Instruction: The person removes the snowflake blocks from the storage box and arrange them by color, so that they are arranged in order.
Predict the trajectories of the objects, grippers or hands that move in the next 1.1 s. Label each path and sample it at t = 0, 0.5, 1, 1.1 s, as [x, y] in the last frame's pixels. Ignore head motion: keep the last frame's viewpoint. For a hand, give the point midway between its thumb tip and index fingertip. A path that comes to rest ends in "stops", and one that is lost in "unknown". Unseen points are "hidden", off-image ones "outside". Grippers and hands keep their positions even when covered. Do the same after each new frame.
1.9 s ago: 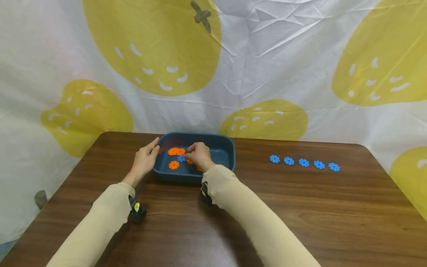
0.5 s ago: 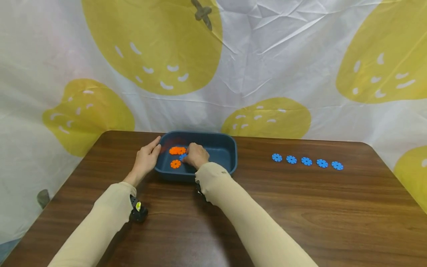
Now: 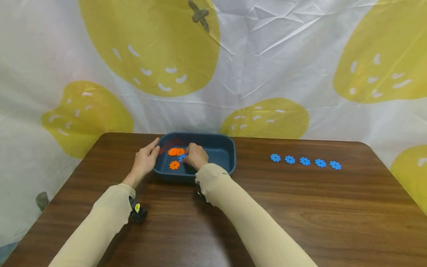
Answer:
blue snowflake block: [181, 158] [180, 158] [193, 147] hidden
right hand: [189, 157] [187, 155] [199, 145] unknown

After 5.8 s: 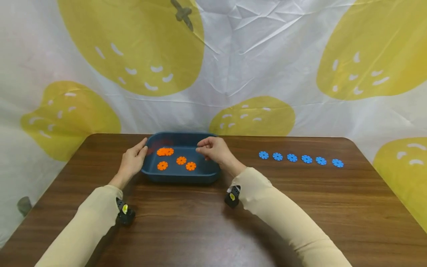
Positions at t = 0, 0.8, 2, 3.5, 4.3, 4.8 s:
orange snowflake block: [191, 166] [190, 166] [190, 166] [265, 161] [266, 167] [265, 168]
right hand: [201, 147] [196, 164] [197, 163] [268, 158] [269, 164] [268, 165]

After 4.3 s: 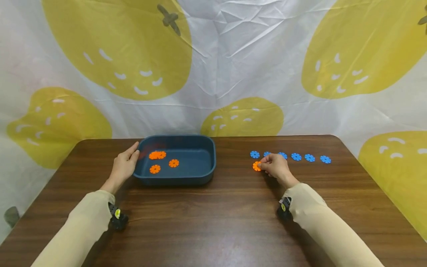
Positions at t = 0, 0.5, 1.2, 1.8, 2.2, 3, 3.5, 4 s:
right hand: [260, 163] [259, 164] [258, 163] [207, 145] [185, 154] [180, 161] stops

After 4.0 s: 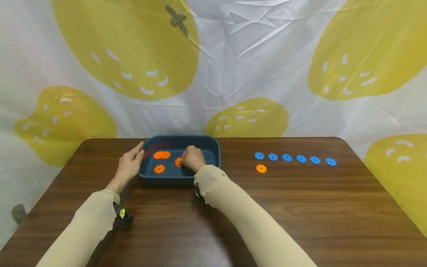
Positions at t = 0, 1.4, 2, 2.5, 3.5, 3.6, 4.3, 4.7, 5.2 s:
orange snowflake block: [179, 162] [229, 145] [274, 164] [276, 169] hidden hidden [277, 170] stops
right hand: [186, 160] [234, 144] [276, 162] [278, 166] [253, 154] [242, 152] [177, 157] [169, 164] [166, 165]

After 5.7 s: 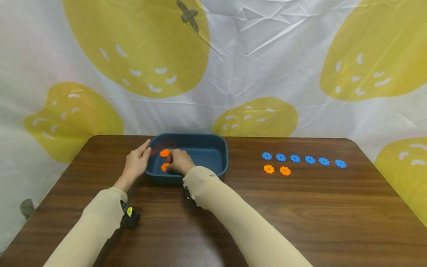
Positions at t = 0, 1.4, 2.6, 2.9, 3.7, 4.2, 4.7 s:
orange snowflake block: [165, 167] [179, 152] [299, 169] [299, 171] stops
right hand: [173, 165] [188, 151] [300, 168] [301, 169] [302, 171] [300, 165] [233, 143]

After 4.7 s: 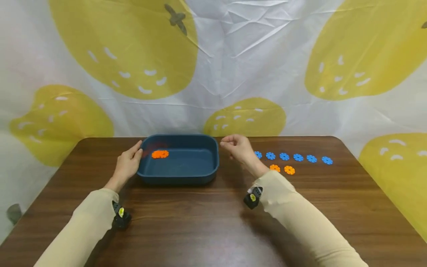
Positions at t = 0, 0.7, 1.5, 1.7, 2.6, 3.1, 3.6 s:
right hand: [224, 143] [171, 150] [161, 152] stops

